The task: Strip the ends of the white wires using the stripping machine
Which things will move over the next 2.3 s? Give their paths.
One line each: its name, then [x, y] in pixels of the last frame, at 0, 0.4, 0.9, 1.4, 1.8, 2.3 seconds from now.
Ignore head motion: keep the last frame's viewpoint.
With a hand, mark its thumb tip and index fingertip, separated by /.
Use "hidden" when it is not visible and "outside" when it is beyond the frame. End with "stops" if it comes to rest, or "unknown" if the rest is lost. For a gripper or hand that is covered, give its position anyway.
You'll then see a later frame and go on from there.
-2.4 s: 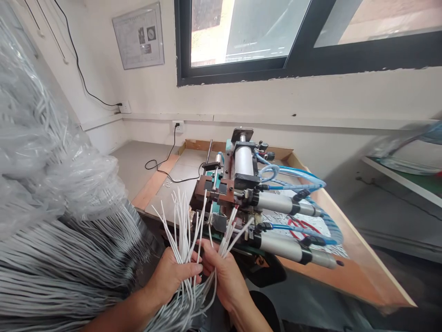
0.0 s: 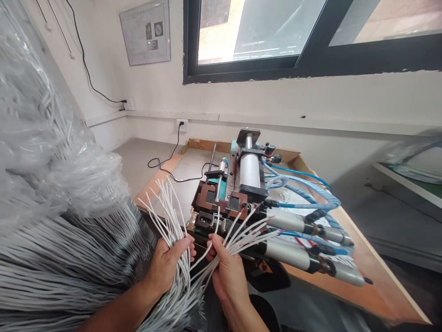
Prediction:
bundle of white wires: [178, 242] [182, 235] [185, 234] [191, 253] [187, 251] [188, 259]
small bunch of white wires with red tips: [233, 246] [234, 241] [236, 240] [232, 244] [238, 257] [228, 247]
left hand: [188, 238]/[191, 239] [193, 234]/[197, 238] [197, 235]/[200, 238] [207, 257]/[208, 265] [199, 252]/[202, 251] [206, 271]/[206, 271]
right hand: [214, 234]/[211, 236] [213, 230]/[208, 232] [214, 230]/[211, 231] [214, 235]/[209, 239] [213, 248]/[211, 254] [210, 239]/[206, 245]

